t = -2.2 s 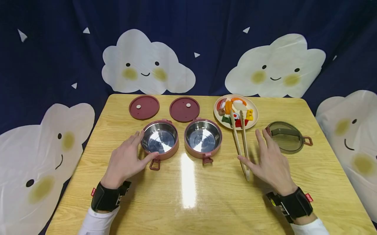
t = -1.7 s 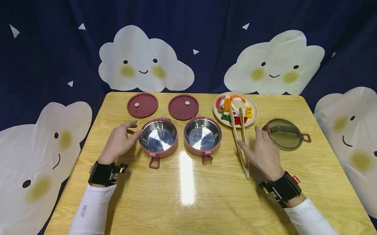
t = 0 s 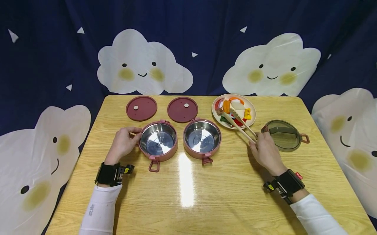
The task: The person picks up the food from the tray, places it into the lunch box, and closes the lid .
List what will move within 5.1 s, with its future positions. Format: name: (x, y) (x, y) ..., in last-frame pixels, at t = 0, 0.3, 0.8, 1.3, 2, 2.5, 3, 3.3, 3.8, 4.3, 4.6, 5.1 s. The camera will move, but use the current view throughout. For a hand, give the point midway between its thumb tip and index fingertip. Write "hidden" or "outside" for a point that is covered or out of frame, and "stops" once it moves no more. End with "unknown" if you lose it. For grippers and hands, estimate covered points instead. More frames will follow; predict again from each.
wooden tongs: (244, 129) (249, 128) (267, 113) (275, 110) (267, 113) (264, 114) (271, 113) (271, 113) (271, 110) (270, 112) (271, 112) (271, 105)
yellow toy pepper slice: (247, 114) (247, 114) (247, 114) (247, 114) (247, 114) (247, 114) (247, 114) (247, 114) (247, 114) (247, 114) (246, 114) (237, 103)
right hand: (255, 138) (257, 134) (277, 122) (282, 117) (272, 118) (270, 119) (273, 118) (273, 117) (274, 113) (273, 116) (275, 116) (273, 111)

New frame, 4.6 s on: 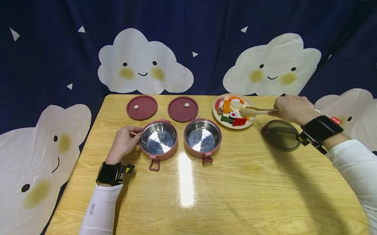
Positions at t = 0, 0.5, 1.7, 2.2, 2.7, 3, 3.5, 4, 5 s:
wooden tongs: (272, 112) (271, 105) (220, 107) (193, 117) (182, 126) (179, 127) (176, 127) (180, 126) (242, 109)
yellow toy pepper slice: (246, 114) (237, 103) (185, 109) (162, 124) (158, 134) stops
right hand: (275, 116) (273, 111) (224, 112) (199, 120) (189, 128) (186, 129) (183, 127) (186, 128) (244, 114)

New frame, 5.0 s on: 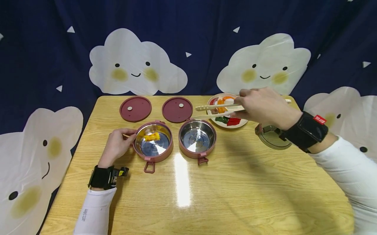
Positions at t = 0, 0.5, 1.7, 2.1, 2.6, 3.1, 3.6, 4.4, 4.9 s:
wooden tongs: (236, 109) (260, 113) (266, 113) (265, 113) (265, 114) (269, 110) (267, 111) (265, 114) (265, 115)
right hand: (237, 113) (261, 117) (268, 118) (268, 119) (269, 119) (271, 115) (269, 115) (265, 118) (266, 117)

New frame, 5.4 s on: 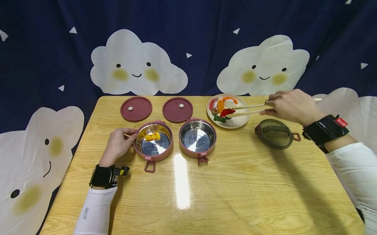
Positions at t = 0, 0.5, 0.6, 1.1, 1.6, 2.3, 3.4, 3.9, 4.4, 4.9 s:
wooden tongs: (268, 107) (260, 103) (256, 103) (232, 107) (206, 114) (182, 127) (172, 129) (175, 127) (197, 115) (234, 102)
red toy pepper slice: (227, 112) (215, 109) (212, 109) (190, 116) (167, 127) (154, 142) (149, 141) stops
right hand: (268, 111) (260, 106) (257, 106) (234, 109) (209, 118) (185, 129) (177, 132) (180, 129) (200, 118) (235, 106)

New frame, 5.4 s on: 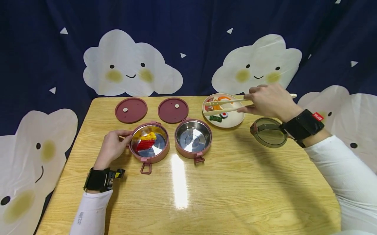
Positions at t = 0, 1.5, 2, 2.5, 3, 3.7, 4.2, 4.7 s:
wooden tongs: (246, 103) (246, 113) (246, 113) (247, 107) (240, 104) (206, 107) (186, 120) (178, 127)
green toy pepper slice: (216, 119) (216, 119) (215, 117) (212, 112) (201, 108) (171, 119) (158, 133) (157, 140)
right hand: (246, 108) (247, 117) (248, 117) (249, 112) (242, 108) (211, 110) (190, 121) (183, 126)

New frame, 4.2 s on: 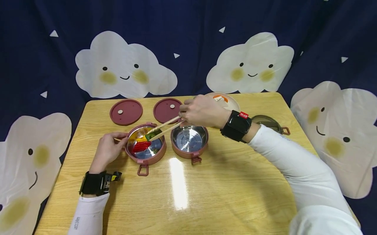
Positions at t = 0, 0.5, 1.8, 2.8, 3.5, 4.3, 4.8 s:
wooden tongs: (181, 120) (172, 127) (177, 117) (240, 99) (252, 104) (249, 108) (248, 109)
green toy pepper slice: (153, 134) (152, 141) (154, 144) stops
right hand: (185, 121) (177, 126) (179, 117) (238, 104) (251, 109) (249, 112) (248, 114)

